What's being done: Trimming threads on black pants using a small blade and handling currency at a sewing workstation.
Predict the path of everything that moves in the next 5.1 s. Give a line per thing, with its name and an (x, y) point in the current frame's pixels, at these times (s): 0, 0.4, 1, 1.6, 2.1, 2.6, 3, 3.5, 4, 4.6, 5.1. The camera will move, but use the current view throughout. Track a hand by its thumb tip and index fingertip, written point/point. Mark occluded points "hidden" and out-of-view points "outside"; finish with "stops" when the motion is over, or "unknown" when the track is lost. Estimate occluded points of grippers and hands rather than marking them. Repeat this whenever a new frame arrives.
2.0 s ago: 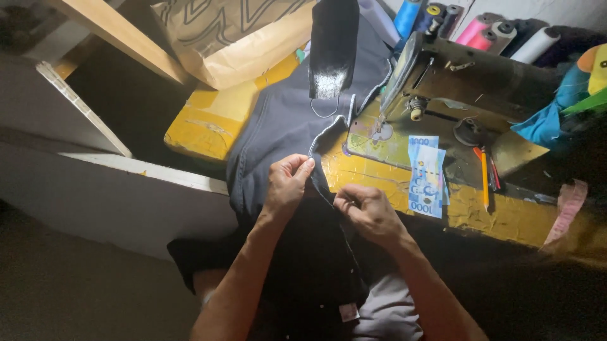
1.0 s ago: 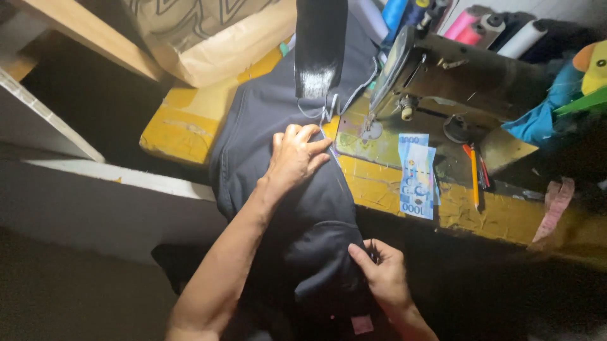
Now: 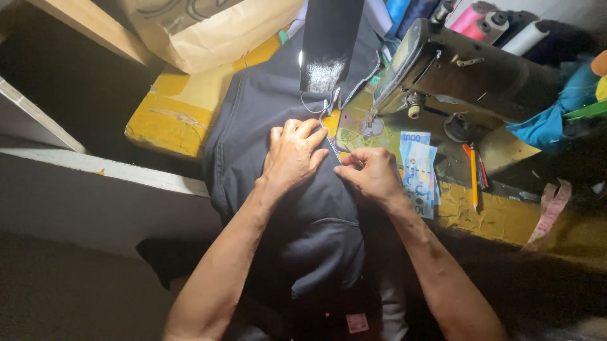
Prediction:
black pants: (302, 189) (302, 192) (302, 192) (303, 191) (306, 192) (291, 178) (285, 167) (278, 169) stops
small thread snips: (355, 164) (355, 170) (370, 161) (379, 208) (370, 213) (353, 222) (346, 229) (346, 175) (343, 173) (368, 184) (361, 198)
left hand: (325, 153)/(327, 133) (326, 154)/(327, 133) (326, 153)/(328, 133) (326, 153)/(328, 132) (323, 156)/(333, 139) (364, 182)/(332, 196) (330, 183)/(328, 192) (323, 176)/(320, 189) (323, 176)/(318, 190) (320, 175)/(321, 187) (321, 177)/(315, 194)
right hand: (342, 169)/(343, 162) (344, 171)/(339, 165) (351, 163)/(345, 171) (363, 217)/(365, 226) (360, 214)/(357, 223) (345, 218)/(347, 216) (332, 220)/(334, 217) (330, 183)/(326, 185) (330, 183)/(328, 183) (348, 174)/(341, 182) (584, 201)/(571, 212)

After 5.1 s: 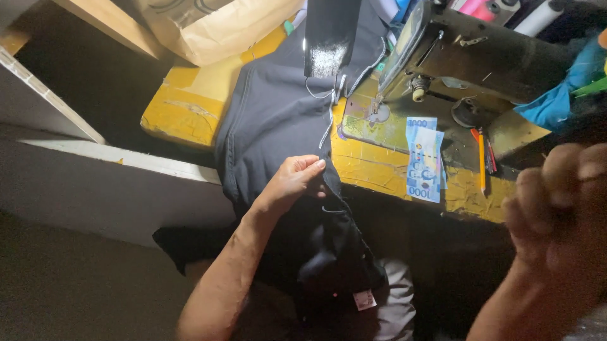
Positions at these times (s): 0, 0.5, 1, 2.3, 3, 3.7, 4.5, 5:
black pants: (283, 161) (283, 157) (281, 158) (278, 160) (286, 155) (280, 173) (285, 178) (286, 174)
small thread snips: (365, 183) (359, 195) hidden hidden hidden hidden hidden hidden
left hand: (326, 163)/(320, 180) (320, 164)/(320, 177) (320, 168)/(323, 175) (309, 168)/(314, 176) (330, 173)/(322, 181) (307, 128)/(301, 135) stops
right hand: (577, 172)/(564, 183) (339, 192)/(340, 201) (362, 187)/(357, 203) (359, 206)/(358, 214) (345, 266)/(346, 236) (312, 194)/(314, 187) (388, 158)/(379, 176) (334, 142)/(330, 150)

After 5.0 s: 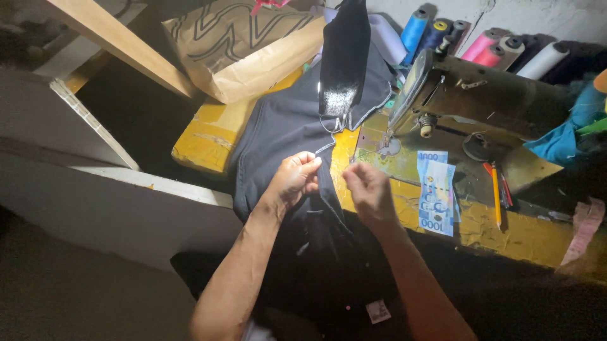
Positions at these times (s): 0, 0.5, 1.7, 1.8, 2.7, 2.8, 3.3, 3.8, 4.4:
black pants: (302, 201) (299, 206) (316, 200) (318, 200) (316, 198) (318, 197) (318, 211) (304, 191) (298, 187)
small thread snips: hidden hidden (381, 292) (384, 292) (389, 230) (389, 223) (379, 252) (360, 263) (349, 209)
left hand: (319, 159)/(320, 164) (324, 163)/(323, 173) (342, 156)/(346, 139) (344, 156)/(345, 138) (339, 156)/(343, 140) (340, 156)/(343, 139) (340, 176)/(344, 153) (359, 220)/(339, 221) (319, 198)/(323, 203)
right hand: (348, 172)/(344, 179) (422, 254)/(422, 223) (362, 285)/(369, 304) (366, 287)/(377, 308) (374, 193)/(379, 195) (370, 212)/(380, 218) (359, 249)/(358, 238) (346, 257)/(344, 253) (343, 211)/(342, 208)

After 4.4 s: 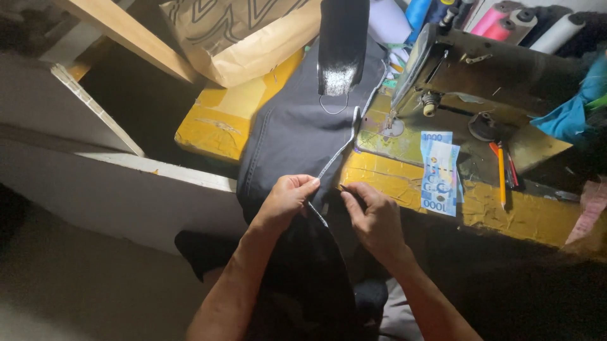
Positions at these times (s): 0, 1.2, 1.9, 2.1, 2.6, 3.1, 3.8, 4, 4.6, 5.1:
small thread snips: (349, 191) (378, 174) (345, 203) (384, 179) (374, 179) (366, 172) (339, 184) (344, 182) (334, 185) (349, 188)
left hand: (320, 181)/(325, 187) (338, 207)/(359, 199) (337, 202)/(345, 208) (335, 203)/(344, 212) (372, 230)/(350, 206) (324, 181)/(331, 187) stops
right hand: (343, 193)/(342, 190) (351, 182)/(362, 189) (342, 206)/(351, 196) (368, 178)/(371, 179) (349, 189)/(361, 199) (361, 173)/(358, 177) (339, 188)/(338, 186) (340, 186)/(340, 186) (342, 187)/(339, 182) (336, 187)/(342, 181)

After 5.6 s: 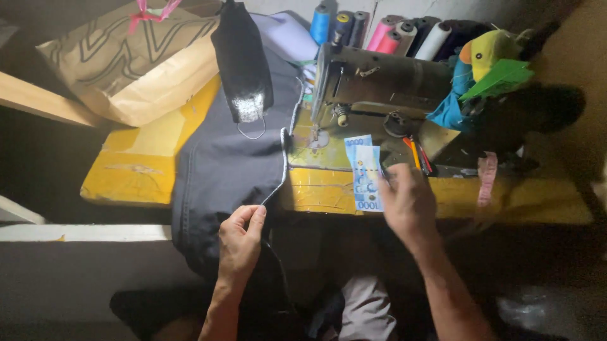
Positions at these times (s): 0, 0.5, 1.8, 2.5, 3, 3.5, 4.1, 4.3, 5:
small thread snips: (386, 174) hidden (426, 182) stops
blue 1000 banknotes: (366, 174) (366, 174) (343, 214) (351, 222) (316, 222) (374, 228) (338, 196) (388, 186) (447, 184)
left hand: (261, 208)/(268, 210) (283, 227)/(274, 207) (345, 233)/(350, 233) (343, 229)/(346, 233) (316, 206)/(323, 213) (392, 237)/(378, 225) (345, 199)/(359, 191) (385, 160)/(381, 170) outside
right hand: (377, 187)/(387, 177) (363, 163)/(364, 124) (338, 201)/(336, 211) (357, 228)/(352, 215) (344, 242)/(339, 233) (372, 228)/(350, 204) (363, 221)/(365, 201) (428, 210)/(409, 199) (508, 210)/(490, 198)

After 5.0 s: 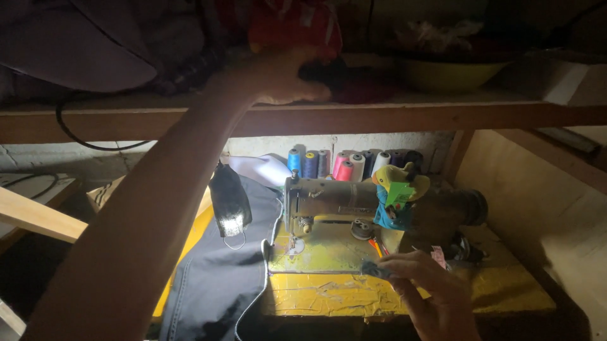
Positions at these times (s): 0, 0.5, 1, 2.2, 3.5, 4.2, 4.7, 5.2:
blue 1000 banknotes: (376, 270) (392, 269) (388, 263) (330, 278) (323, 274) (332, 279) (317, 282) (322, 283)
black zip pouch: (322, 74) (285, 57) (259, 77) (299, 285) (298, 299) (287, 308) (296, 320) (304, 327)
left hand: (326, 100)/(329, 65) (266, 43)/(290, 14) (214, 71)/(216, 47) (284, 257)/(286, 256) (290, 275)/(290, 270) (285, 267)/(302, 280) (310, 279)/(310, 275) (313, 282)/(311, 286)
right hand: (392, 279)/(381, 272) (398, 274)/(388, 263) (389, 266)/(378, 269) (370, 322)/(337, 310) (365, 279)/(329, 284) (370, 283)/(351, 271) (374, 282)/(345, 278) (384, 298)/(368, 290)

